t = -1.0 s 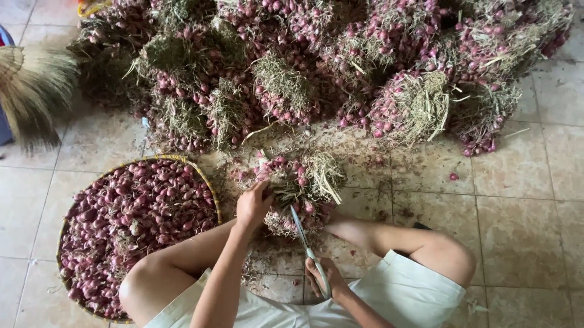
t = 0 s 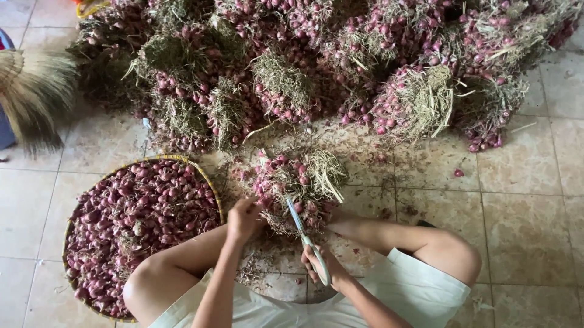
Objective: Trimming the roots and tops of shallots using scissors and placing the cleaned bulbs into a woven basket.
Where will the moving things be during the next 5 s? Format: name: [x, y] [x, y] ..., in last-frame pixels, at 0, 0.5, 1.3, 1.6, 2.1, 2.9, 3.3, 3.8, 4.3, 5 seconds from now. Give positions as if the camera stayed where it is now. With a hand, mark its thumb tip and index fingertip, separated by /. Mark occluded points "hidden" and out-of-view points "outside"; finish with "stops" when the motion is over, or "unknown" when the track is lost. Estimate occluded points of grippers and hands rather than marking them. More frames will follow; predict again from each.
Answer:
scissors with pale green handles: [307, 241] [301, 250] [321, 247] [305, 239] [312, 234] [348, 246] [344, 256] [323, 261] [297, 243] [339, 245]
left hand: [258, 207]/[258, 197] [270, 212]/[268, 215] [275, 194]/[278, 186] [283, 206]/[277, 196] [258, 214]/[239, 208] [272, 216]/[265, 215] [307, 216]/[305, 203] [273, 201]/[269, 200] [271, 202]/[271, 206] [164, 224]/[142, 225]
right hand: [306, 247]/[305, 263] [296, 253]/[299, 269] [318, 256]/[314, 273] [304, 244]/[303, 262] [312, 241]/[310, 257] [349, 254]/[341, 269] [344, 263]/[342, 281] [321, 271]/[327, 286] [290, 249]/[295, 262] [340, 254]/[334, 269]

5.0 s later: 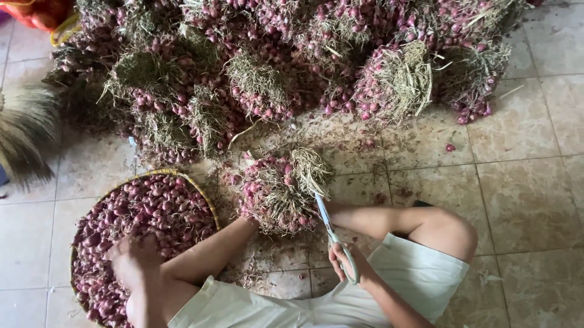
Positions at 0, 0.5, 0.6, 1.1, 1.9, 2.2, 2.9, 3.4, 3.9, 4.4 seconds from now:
scissors with pale green handles: [333, 238] [331, 253] [329, 253] [317, 250] [317, 236] [305, 246] [292, 236] [308, 247] [293, 241] [307, 237]
left hand: [157, 239]/[136, 242] [276, 190]/[287, 184] [273, 194]/[281, 190] [284, 204]/[275, 204] [246, 201]/[248, 191] [257, 198]/[255, 195] [254, 216]/[254, 213] [260, 205]/[263, 191] [264, 215]/[265, 212] [207, 229]/[210, 222]
right hand: [334, 246]/[331, 262] [331, 261]/[329, 278] [329, 261]/[328, 277] [318, 258]/[318, 275] [319, 244]/[318, 261] [306, 256]/[306, 274] [290, 243]/[294, 261] [307, 254]/[309, 275] [292, 248]/[296, 265] [307, 244]/[309, 261]

